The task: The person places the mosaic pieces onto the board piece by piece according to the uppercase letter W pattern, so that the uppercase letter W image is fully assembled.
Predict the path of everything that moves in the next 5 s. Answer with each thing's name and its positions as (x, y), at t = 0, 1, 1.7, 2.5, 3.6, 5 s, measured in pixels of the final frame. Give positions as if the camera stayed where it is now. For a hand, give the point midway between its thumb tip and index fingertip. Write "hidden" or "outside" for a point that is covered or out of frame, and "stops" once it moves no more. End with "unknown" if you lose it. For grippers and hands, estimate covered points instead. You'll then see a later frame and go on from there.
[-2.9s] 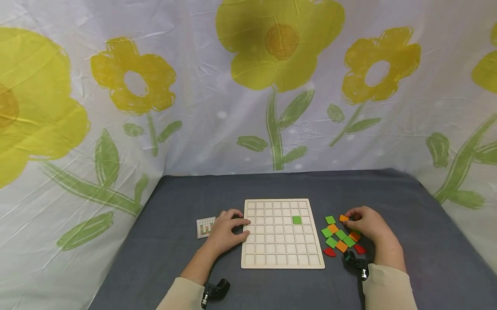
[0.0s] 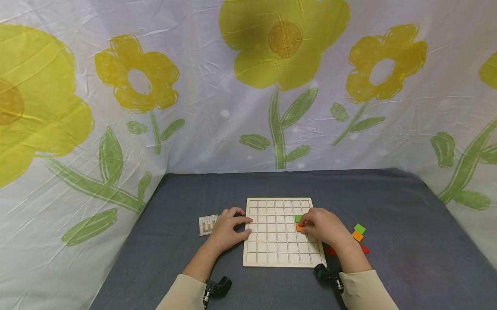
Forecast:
green square tile: (331, 219) (331, 219) (332, 219) (333, 213) (315, 219) (303, 237)
right hand: (293, 228) (320, 215) (328, 218) (328, 215) (310, 220) (299, 236)

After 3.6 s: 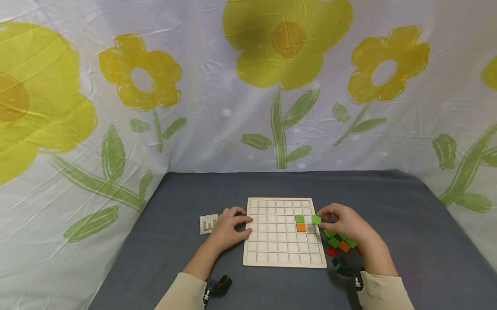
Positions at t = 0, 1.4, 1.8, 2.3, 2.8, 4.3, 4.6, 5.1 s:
green square tile: (316, 220) (304, 237) stops
red quarter-circle tile: (332, 252) (332, 252) (332, 252) (332, 252) (332, 252) (328, 227) (332, 222) (324, 224)
right hand: (311, 220) (299, 236) (298, 237) (305, 225) (319, 241) (320, 231) (322, 224) (316, 225)

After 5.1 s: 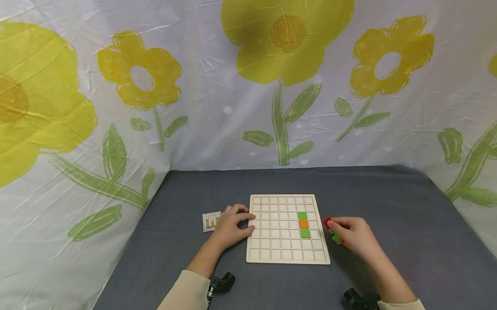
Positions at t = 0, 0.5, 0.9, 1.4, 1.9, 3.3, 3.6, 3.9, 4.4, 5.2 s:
red quarter-circle tile: (328, 221) (312, 234) (306, 243) stops
right hand: (319, 222) (307, 235) (302, 242) (302, 243) (296, 243) (300, 237) (317, 225) (335, 220) (355, 223) (356, 224)

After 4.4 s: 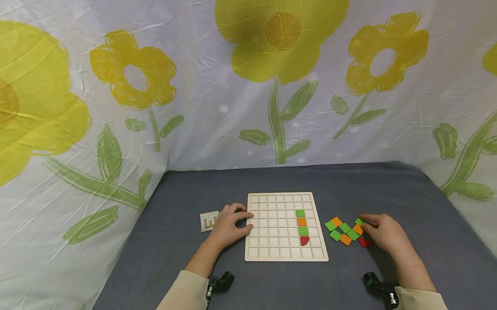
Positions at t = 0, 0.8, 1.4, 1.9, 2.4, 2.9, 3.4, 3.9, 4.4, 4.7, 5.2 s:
green square tile: (360, 221) (361, 221) (367, 223) (363, 215) (344, 211) (313, 217) (293, 240) stops
left hand: (247, 219) (247, 219) (247, 221) (245, 230) stops
right hand: (352, 220) (353, 221) (359, 224) (354, 218) (336, 212) (307, 218) (289, 239) (288, 241) (288, 238) (289, 238) (308, 220)

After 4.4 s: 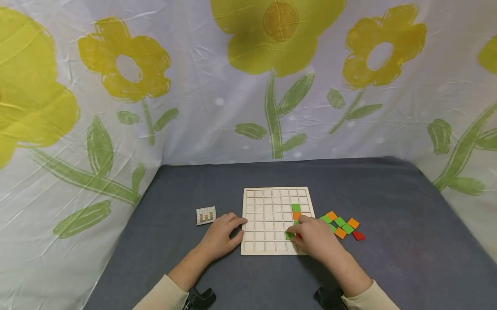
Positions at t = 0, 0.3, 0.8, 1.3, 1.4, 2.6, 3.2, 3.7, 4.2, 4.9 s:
orange square tile: (332, 215) (332, 215) (332, 215) (332, 215) (332, 215) (329, 205) (305, 210) (285, 225) (279, 236) (279, 237)
right hand: (283, 234) (284, 234) (303, 216) (325, 213) (325, 214) (324, 208) (301, 212) (282, 225) (276, 235) (272, 236)

